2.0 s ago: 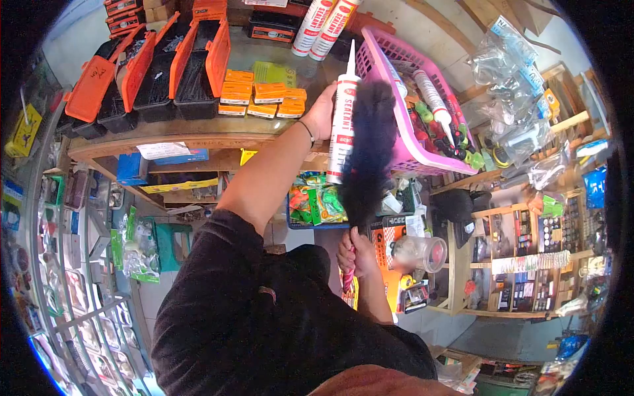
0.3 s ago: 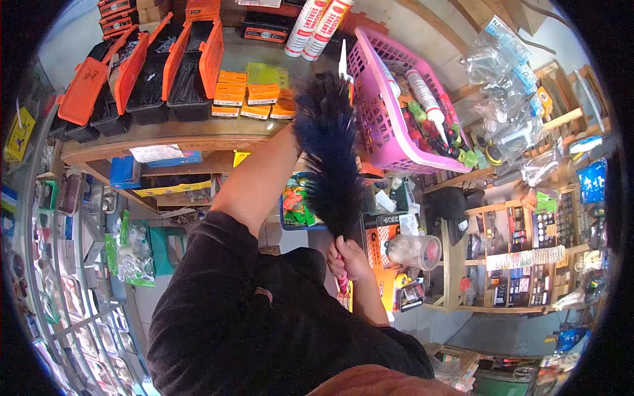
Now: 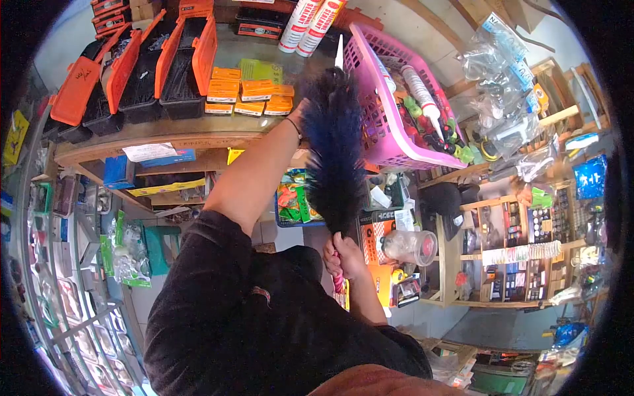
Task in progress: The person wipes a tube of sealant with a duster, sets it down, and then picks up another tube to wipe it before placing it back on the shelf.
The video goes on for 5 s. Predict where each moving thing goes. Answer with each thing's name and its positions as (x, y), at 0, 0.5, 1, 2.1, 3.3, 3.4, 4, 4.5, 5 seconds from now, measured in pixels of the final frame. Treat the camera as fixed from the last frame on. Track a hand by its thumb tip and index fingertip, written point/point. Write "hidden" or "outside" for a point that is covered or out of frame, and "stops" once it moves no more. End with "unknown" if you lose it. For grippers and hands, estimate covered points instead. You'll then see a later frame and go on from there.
black and blue feather duster: (335, 166) (353, 170) (337, 168) (349, 166) (346, 161) (335, 154) (323, 158) (351, 167) (334, 166)
left hand: (324, 80)/(347, 86) (325, 79)/(349, 87) (327, 78)/(353, 87) (331, 79)/(352, 87) (333, 83)/(353, 97) (334, 84)/(356, 96) (334, 80)/(349, 100) (330, 74)/(361, 94) (330, 83)/(355, 98)
right hand: (340, 230)/(334, 252) (341, 230)/(336, 251) (337, 231)/(333, 252) (338, 227)/(333, 248) (340, 221)/(336, 242) (341, 219)/(336, 240) (337, 224)/(336, 246) (335, 229)/(330, 251) (329, 234)/(322, 256)

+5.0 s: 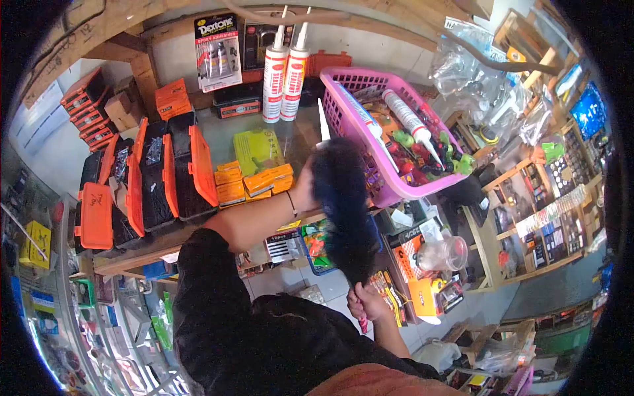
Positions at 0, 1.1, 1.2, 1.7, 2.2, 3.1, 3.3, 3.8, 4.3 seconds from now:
black and blue feather duster: (347, 223) (345, 223) (336, 225) (344, 224) (337, 223) (316, 230) (346, 219) (313, 229) (346, 220)
left hand: (320, 150)/(347, 156) (321, 146)/(347, 152) (320, 145)/(347, 150) (319, 148)/(349, 153) (331, 163)/(342, 161) (328, 161)/(344, 164) (323, 149)/(349, 153) (316, 157)/(337, 162) (322, 151)/(345, 160)
right hand: (358, 283)/(356, 302) (352, 278)/(353, 296) (351, 282)/(351, 300) (350, 283)/(350, 301) (345, 283)/(348, 302) (341, 285)/(342, 304) (345, 281)/(344, 300) (340, 286)/(343, 305) (345, 281)/(345, 300)

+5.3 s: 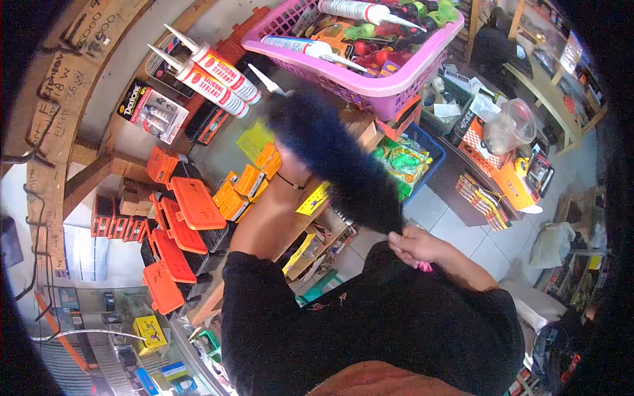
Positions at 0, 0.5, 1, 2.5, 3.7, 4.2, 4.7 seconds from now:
black and blue feather duster: (345, 170) (360, 154) (333, 181) (364, 154) (353, 156) (329, 179) (352, 158)
left hand: (283, 110)/(311, 96) (282, 112)/(310, 99) (282, 125)/(295, 110) (266, 112)/(302, 92) (276, 110)/(309, 97) (279, 108)/(303, 99) (268, 104)/(306, 92)
right hand: (393, 228)/(408, 250) (394, 227)/(407, 248) (392, 234)/(409, 254) (403, 222)/(419, 243) (395, 227)/(410, 250) (390, 235)/(405, 257) (391, 230)/(403, 255)

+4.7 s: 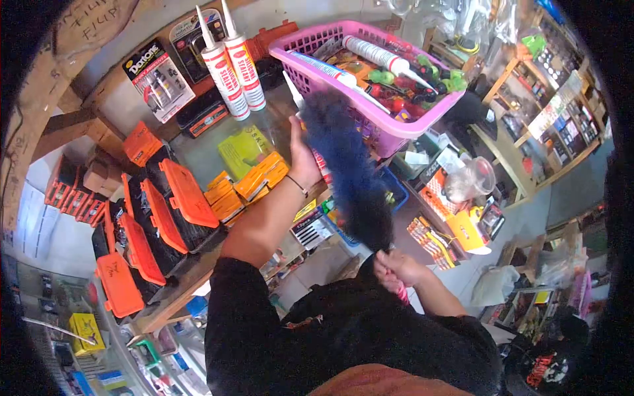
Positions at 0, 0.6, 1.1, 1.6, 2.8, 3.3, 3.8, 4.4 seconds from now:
black and blue feather duster: (354, 183) (357, 181) (364, 176) (339, 190) (358, 187) (369, 181) (343, 189) (335, 198)
white silicone sealant tube: (317, 150) (319, 150) (320, 148) (327, 137) (324, 149) (326, 154) (325, 145) (330, 144)
left hand: (293, 114)/(328, 114) (294, 114)/(322, 109) (296, 116)/(325, 115) (294, 114)/(327, 111) (306, 118)/(328, 119) (294, 110)/(331, 109) (310, 120)/(325, 117) (301, 121)/(328, 122)

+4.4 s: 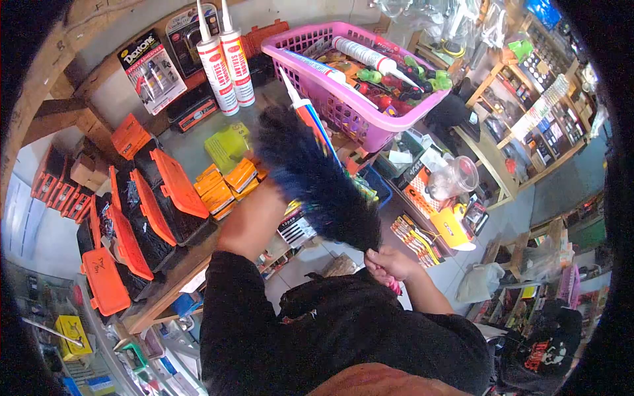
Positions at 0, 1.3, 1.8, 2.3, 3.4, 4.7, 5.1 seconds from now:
black and blue feather duster: (324, 190) (327, 184) (347, 180) (358, 173) (336, 184) (359, 177) (348, 182)
white silicone sealant tube: (319, 139) (317, 138) (311, 145) (315, 146) (316, 141) (315, 149) (315, 153)
left hand: (290, 116)/(317, 117) (299, 117)/(313, 105) (287, 109)/(313, 107) (287, 107)/(317, 109) (287, 107)/(318, 102) (290, 106)/(316, 105) (296, 109)/(321, 109)
right hand: (369, 250)/(377, 268) (367, 244)/(374, 264) (368, 244)/(376, 264) (374, 237)/(379, 258) (374, 244)/(385, 263) (379, 236)/(385, 257) (374, 245)/(383, 266)

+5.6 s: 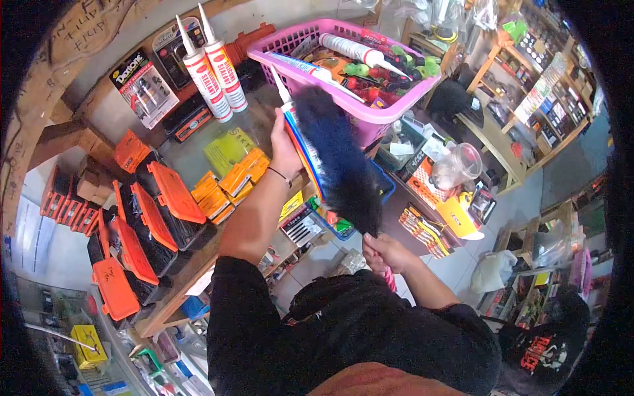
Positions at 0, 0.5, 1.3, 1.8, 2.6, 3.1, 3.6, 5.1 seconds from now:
black and blue feather duster: (345, 172) (326, 185) (350, 174) (348, 165) (324, 183) (347, 165) (358, 162) (350, 154)
white silicone sealant tube: (305, 148) (305, 144) (306, 149) (307, 142) (307, 132) (302, 143) (304, 141) (300, 134)
left hand: (279, 109)/(304, 103) (297, 116)/(308, 112) (273, 106)/(307, 101) (284, 104)/(308, 99) (266, 107)/(298, 101) (276, 106)/(296, 101) (278, 108)/(296, 103) (266, 101)/(292, 90)
right hand: (366, 238)/(375, 257) (361, 244)/(372, 263) (376, 231)/(386, 252) (382, 225)/(393, 245) (379, 219)/(394, 237) (384, 218)/(399, 235) (384, 214)/(396, 232) (376, 210)/(387, 229)

